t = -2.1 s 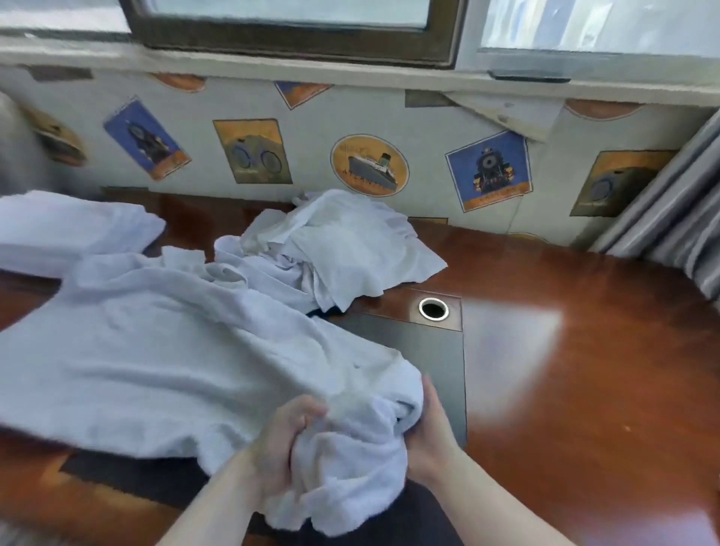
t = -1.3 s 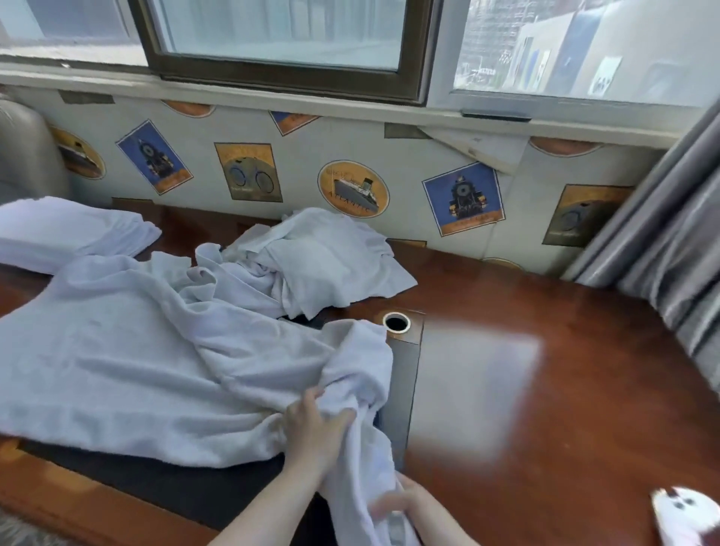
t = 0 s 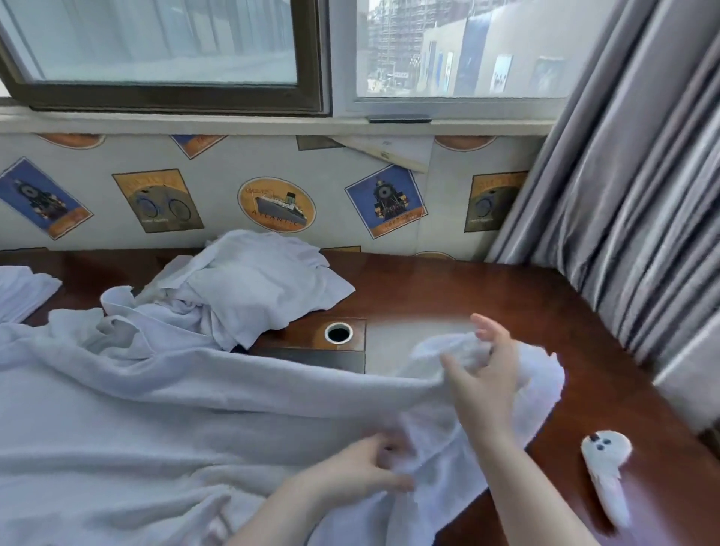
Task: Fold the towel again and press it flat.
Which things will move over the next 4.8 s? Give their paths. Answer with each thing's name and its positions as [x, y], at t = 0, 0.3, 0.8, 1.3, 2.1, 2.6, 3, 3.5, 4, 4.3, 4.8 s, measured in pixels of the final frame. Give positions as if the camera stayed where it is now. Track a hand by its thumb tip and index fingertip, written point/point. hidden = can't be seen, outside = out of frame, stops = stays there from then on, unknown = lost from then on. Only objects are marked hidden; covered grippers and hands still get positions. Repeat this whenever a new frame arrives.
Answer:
large white embossed bath towel: [225, 428] [239, 432] [365, 443] [286, 413] [286, 413] [286, 413] [286, 413] [286, 413] [286, 413] outside outside
left hand: [414, 484]/[412, 452] [351, 385]/[366, 382] [431, 378]/[400, 374] [408, 324]/[408, 294] outside/[464, 518] outside/[278, 538] outside outside outside outside outside
right hand: [448, 357]/[468, 317] [459, 438]/[490, 417] [459, 376]/[464, 388] [499, 345]/[532, 331] [502, 542]/[505, 490] [298, 535]/[306, 474] outside outside outside outside outside

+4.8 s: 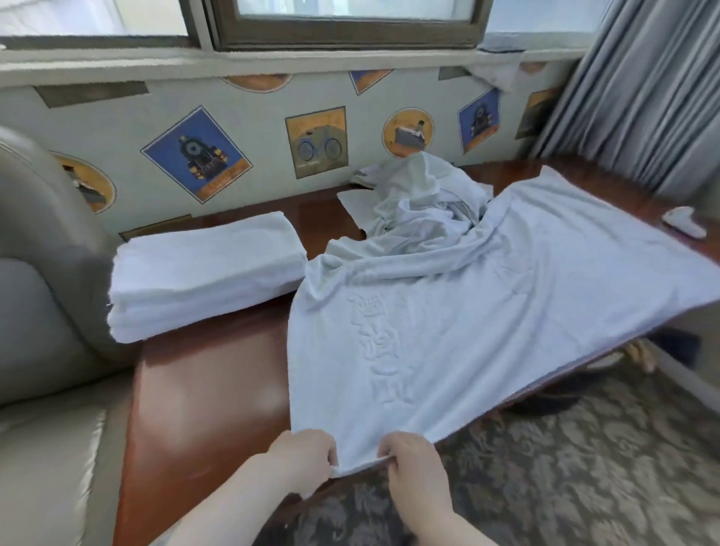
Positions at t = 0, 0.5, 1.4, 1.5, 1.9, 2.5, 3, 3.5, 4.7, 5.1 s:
large white embossed bath towel: [489, 298] [475, 288] [430, 235] [432, 223] [413, 210] [428, 270] [450, 250] [549, 241] [657, 227] [703, 198]
left hand: [328, 461]/[334, 463] [351, 366]/[352, 364] [338, 286]/[320, 272] [340, 276]/[333, 269] [293, 251]/[259, 238] [304, 352]/[295, 348] [321, 279]/[334, 285] [428, 225]/[425, 230] [635, 151]/[622, 154] [673, 129]/[666, 132]
right hand: [395, 460]/[377, 453] [386, 389]/[369, 376] [343, 252]/[334, 250] [339, 228]/[329, 223] [267, 223]/[252, 206] [301, 387]/[300, 379] [363, 335]/[371, 336] [524, 293]/[502, 295] outside/[712, 227] outside

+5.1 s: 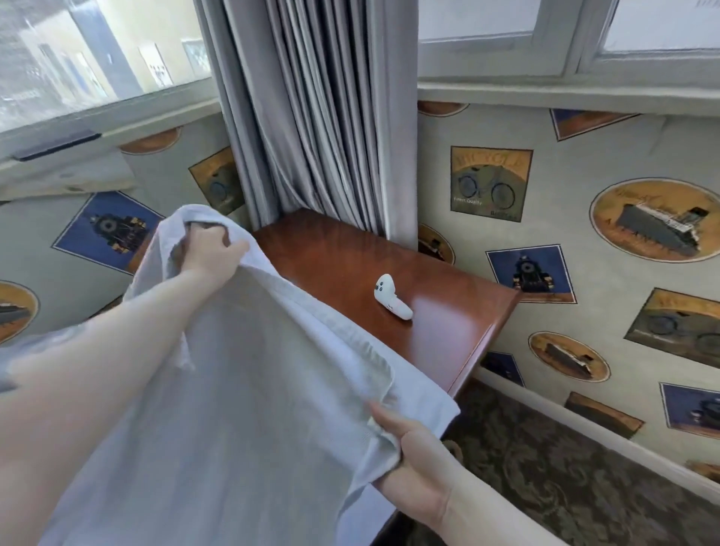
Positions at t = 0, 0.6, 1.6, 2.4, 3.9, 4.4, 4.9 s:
large white embossed bath towel: [248, 405] [268, 381] [294, 422] [306, 424] hidden hidden [248, 490]
left hand: [236, 243]/[230, 250] [393, 406]/[396, 387] [410, 441]/[362, 430] [389, 455]/[363, 433] unknown
right hand: [362, 411]/[339, 406] [417, 422]/[434, 387] [444, 411]/[447, 414] [450, 402]/[455, 395] unknown

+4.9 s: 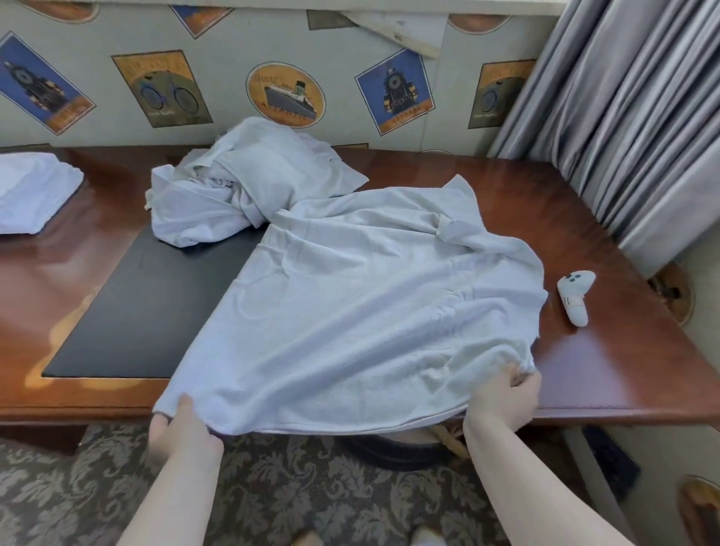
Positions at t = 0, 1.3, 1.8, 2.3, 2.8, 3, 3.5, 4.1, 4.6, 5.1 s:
large white embossed bath towel: [371, 310] [409, 270] [407, 262] [401, 267] [399, 274] [402, 279] [408, 242] outside hidden outside
left hand: [184, 394]/[184, 396] [374, 331]/[383, 286] [374, 305]/[375, 306] [379, 300]/[395, 287] [393, 276]/[398, 272] [393, 267]/[399, 260] [413, 94]/[413, 88] unknown
right hand: [522, 366]/[512, 360] [394, 316]/[386, 317] [398, 320]/[384, 314] [402, 301]/[394, 297] [375, 407]/[369, 388] [357, 445]/[358, 398] [426, 356]/[411, 347] unknown

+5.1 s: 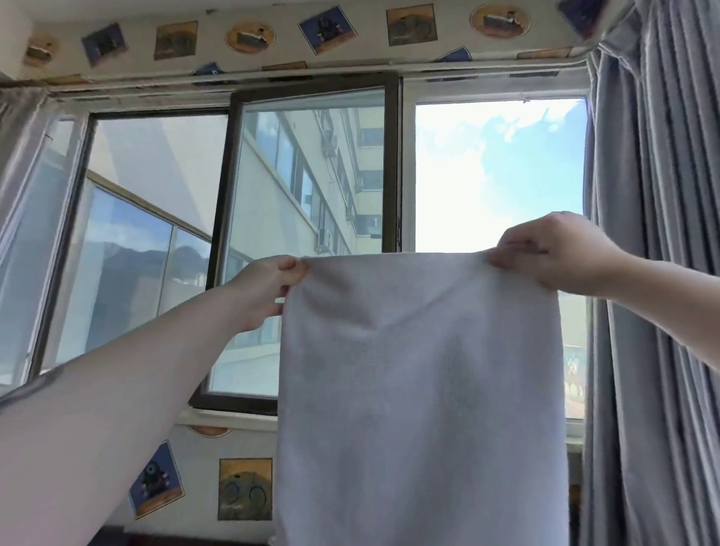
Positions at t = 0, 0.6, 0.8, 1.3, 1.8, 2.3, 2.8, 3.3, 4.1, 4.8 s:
large white embossed bath towel: [419, 405] [420, 420] [449, 422] [426, 514] outside [419, 499] [418, 537] outside outside outside
left hand: [310, 263]/[317, 270] [323, 260]/[325, 270] [361, 267]/[362, 275] [307, 290]/[312, 295] [278, 305]/[276, 315] [313, 321]/[317, 321] [216, 482]/[226, 468] outside outside outside
right hand: [485, 252]/[501, 268] [508, 264]/[545, 270] [534, 256]/[566, 270] [526, 307]/[527, 296] [500, 340]/[504, 331] [516, 313]/[525, 298] [360, 319]/[360, 310] outside outside outside

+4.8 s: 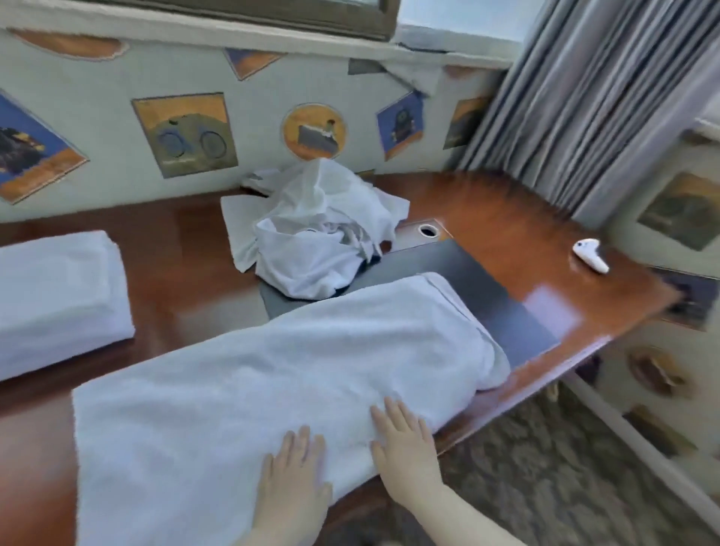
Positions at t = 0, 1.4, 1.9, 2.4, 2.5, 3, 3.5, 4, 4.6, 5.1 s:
large white embossed bath towel: [292, 388] [379, 349] [355, 372] [358, 347] [359, 343] [394, 338] [418, 358] [340, 380] [363, 350] [325, 370]
left hand: [333, 473]/[325, 421] [489, 358]/[489, 346] [435, 311]/[434, 299] [414, 289]/[402, 279] [414, 286]/[400, 279] [442, 311]/[433, 291] [505, 347]/[489, 315] [376, 321]/[363, 326] [428, 338]/[430, 323] [392, 325]/[395, 316]
right hand: [373, 435]/[370, 400] [488, 334]/[500, 339] [446, 293]/[428, 278] [434, 268]/[437, 270] [443, 271]/[437, 274] [496, 348]/[496, 348] [510, 328]/[516, 332] [480, 343]/[478, 332] [457, 318]/[450, 321] [450, 326]/[460, 321]

